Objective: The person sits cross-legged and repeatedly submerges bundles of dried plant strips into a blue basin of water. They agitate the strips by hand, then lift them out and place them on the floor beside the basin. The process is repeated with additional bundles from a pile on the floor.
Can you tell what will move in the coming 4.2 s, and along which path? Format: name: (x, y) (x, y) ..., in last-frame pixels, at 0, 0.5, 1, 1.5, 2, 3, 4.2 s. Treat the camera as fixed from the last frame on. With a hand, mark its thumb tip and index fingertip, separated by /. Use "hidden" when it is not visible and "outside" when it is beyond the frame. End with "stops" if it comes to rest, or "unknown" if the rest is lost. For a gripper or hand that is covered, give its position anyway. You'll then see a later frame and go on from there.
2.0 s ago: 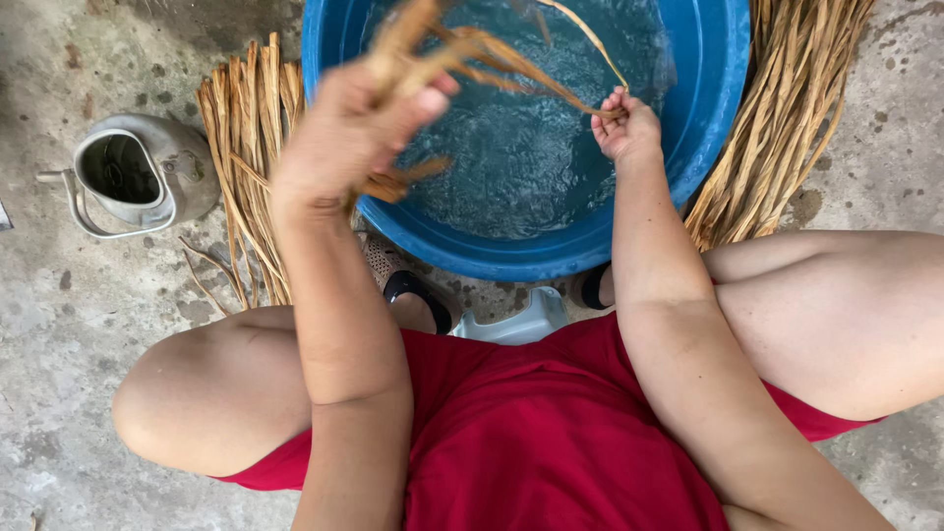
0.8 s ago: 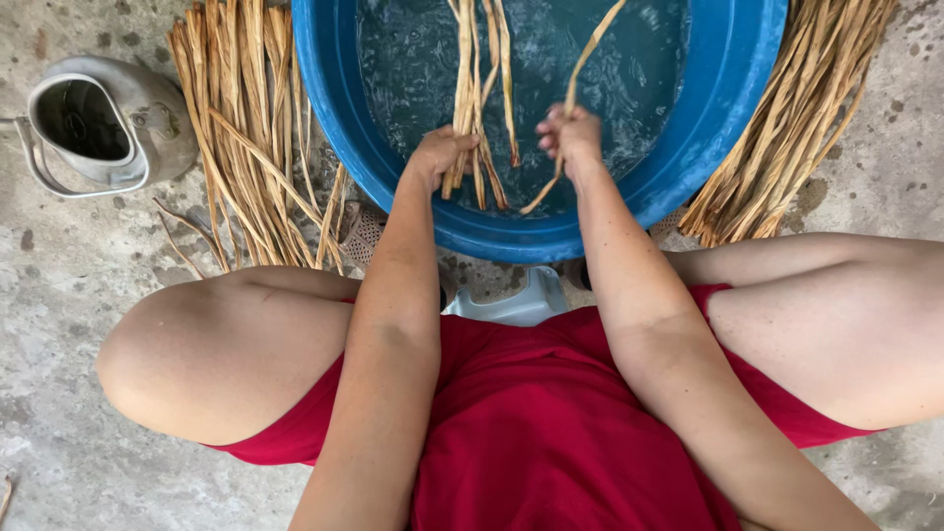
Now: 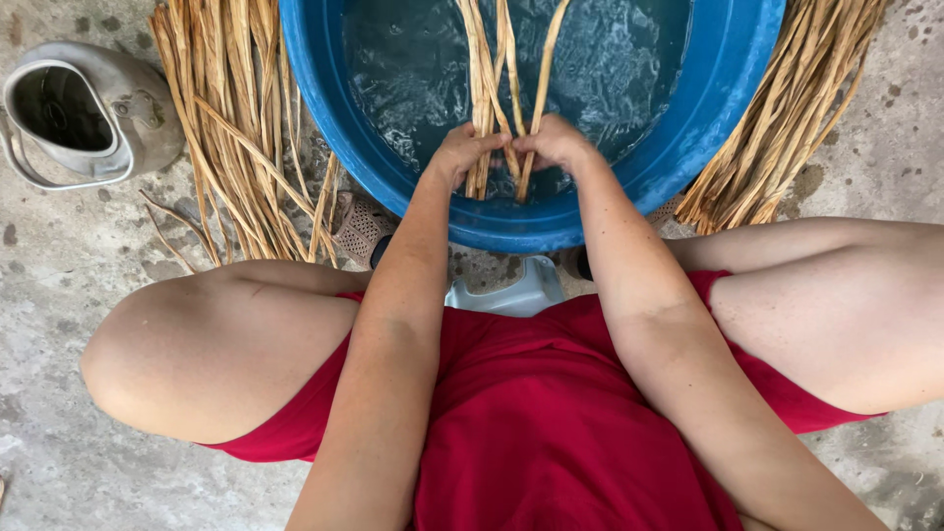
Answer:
bundle of dried plant strips: (496, 89) (505, 96) (499, 87) (492, 48) outside (430, 20) (419, 36)
left hand: (521, 127)/(515, 121) (525, 144)/(520, 136) (521, 135)/(514, 127) (514, 104)/(514, 108) (448, 61)/(442, 81) (452, 91)/(436, 102) (423, 116)/(418, 101)
right hand: (496, 137)/(494, 133) (499, 176)/(505, 165) (496, 160)/(491, 156) (512, 88)/(510, 101) outside outside outside

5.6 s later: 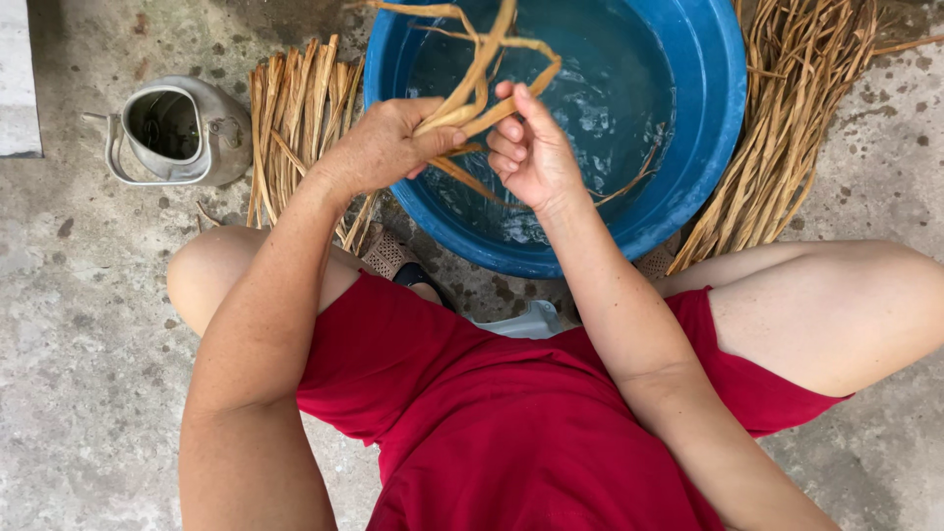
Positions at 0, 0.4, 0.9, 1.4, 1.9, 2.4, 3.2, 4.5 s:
bundle of dried plant strips: (465, 112) (423, 117) (403, 109) (473, 128) (392, 125) (470, 154) (455, 158) (541, 124)
left hand: (465, 138)/(468, 126) (413, 142)/(416, 129) (396, 123)/(407, 82) (466, 161)/(462, 160) (349, 137)/(359, 135) (448, 182)/(446, 179) (431, 183)/(414, 171) (548, 136)/(545, 144)
right hand: (524, 95)/(511, 100) (609, 84)/(595, 86) (658, 77)/(645, 70) (505, 105)/(490, 120) (668, 132)/(655, 128) (491, 114)/(477, 128) (444, 198)/(463, 103) (537, 90)/(541, 76)

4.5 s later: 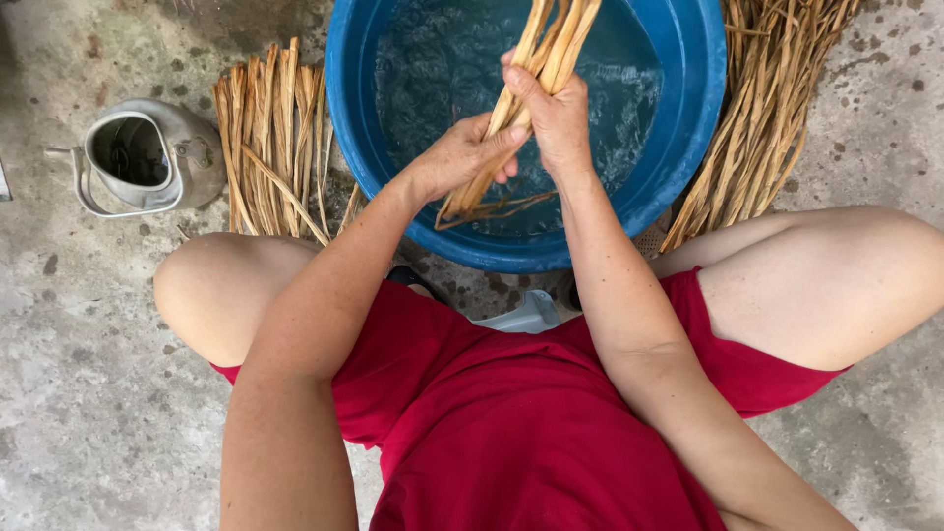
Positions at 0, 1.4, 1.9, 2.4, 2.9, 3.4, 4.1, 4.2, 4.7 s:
bundle of dried plant strips: (516, 111) (453, 108) (449, 108) (465, 127) (467, 122) (470, 127) stops
left hand: (524, 123)/(524, 130) (476, 120)/(478, 114) (472, 127)/(476, 130) (478, 141)/(478, 155) (464, 117)/(473, 133) (471, 136)/(477, 129) (475, 139)/(484, 130) (473, 139)/(480, 127) (471, 137)/(475, 121)
right hand: (509, 75)/(511, 60) (490, 80)/(489, 87) (579, 41)/(566, 47) (625, 29)/(611, 38) (488, 84)/(488, 89) (634, 23)/(613, 37) (601, 19)/(574, 36) (607, 19)/(574, 42) (580, 24)/(556, 40)

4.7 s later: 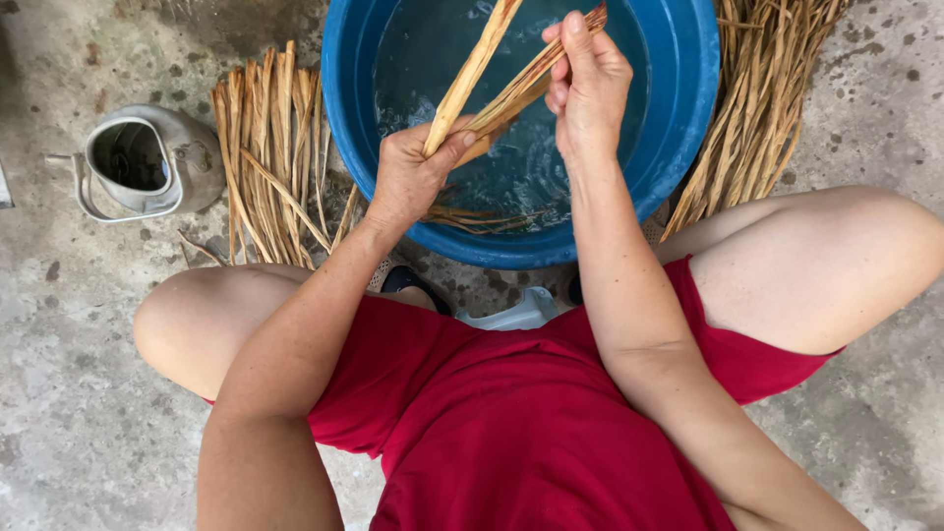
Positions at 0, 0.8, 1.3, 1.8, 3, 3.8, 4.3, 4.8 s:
bundle of dried plant strips: (469, 125) (449, 122) (450, 121) (460, 129) (418, 118) (446, 156) (571, 73) (542, 112)
left hand: (468, 135)/(471, 119) (456, 127)/(458, 113) (457, 131)/(459, 119) (459, 127)/(473, 110) (422, 100)/(432, 83) (448, 152)/(441, 156) (404, 69)/(381, 34) (464, 190)/(458, 169)
right hand: (573, 20)/(550, 36) (493, 65)/(492, 60) (546, 36)/(522, 47) (623, 16)/(610, 14) (488, 77)/(467, 103) (578, 55)/(595, 36) (551, 86)/(565, 74) (514, 173)/(532, 169)

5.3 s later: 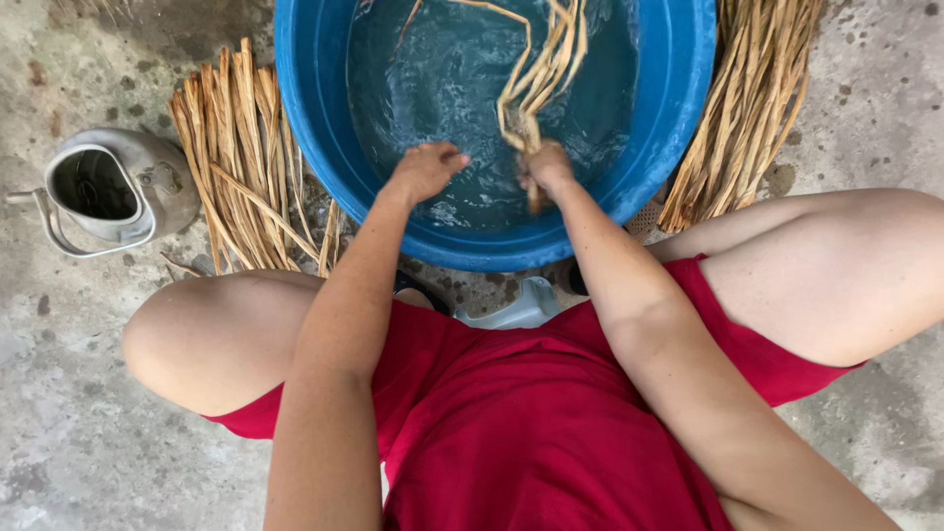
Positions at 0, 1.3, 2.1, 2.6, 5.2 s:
left hand: (475, 154)/(461, 146) outside (367, 61)/(374, 47) (186, 128)/(197, 133) (455, 52)/(421, 32)
right hand: (509, 153)/(509, 152) (856, 99)/(852, 96) (715, 171)/(735, 168) (688, 42)/(708, 3) (561, 68)/(563, 39)

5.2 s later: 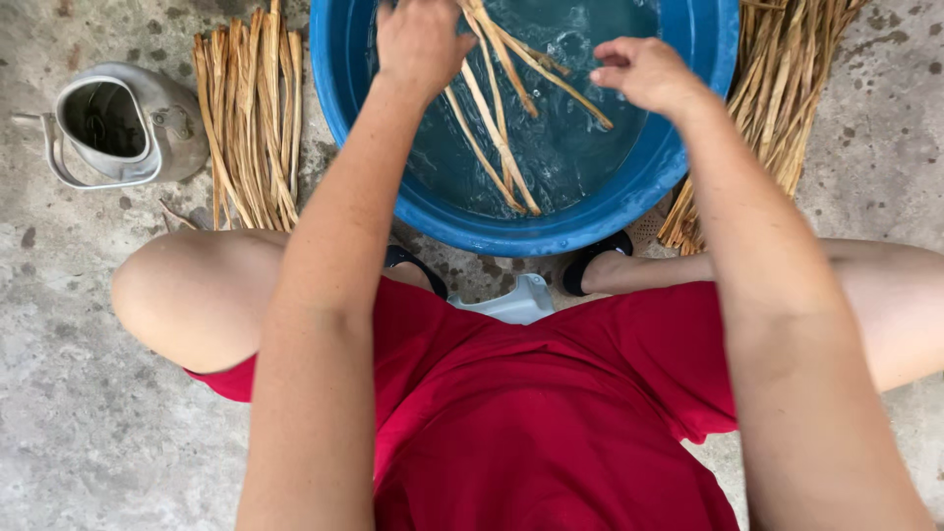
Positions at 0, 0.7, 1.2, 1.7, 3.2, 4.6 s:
bundle of dried plant strips: (494, 81) (469, 91) (464, 107) (462, 99) (462, 36) (481, 56)
left hand: (484, 41)/(454, 16) (502, 146)/(499, 146) (500, 149)/(501, 158) (505, 137)/(494, 137) (479, 75)/(516, 66) (549, 133)/(542, 146)
right hand: (584, 73)/(589, 46) (511, 106)/(526, 86) (481, 143)/(489, 141) (492, 186)/(494, 181) (485, 79)/(503, 52) (490, 94)/(482, 103)

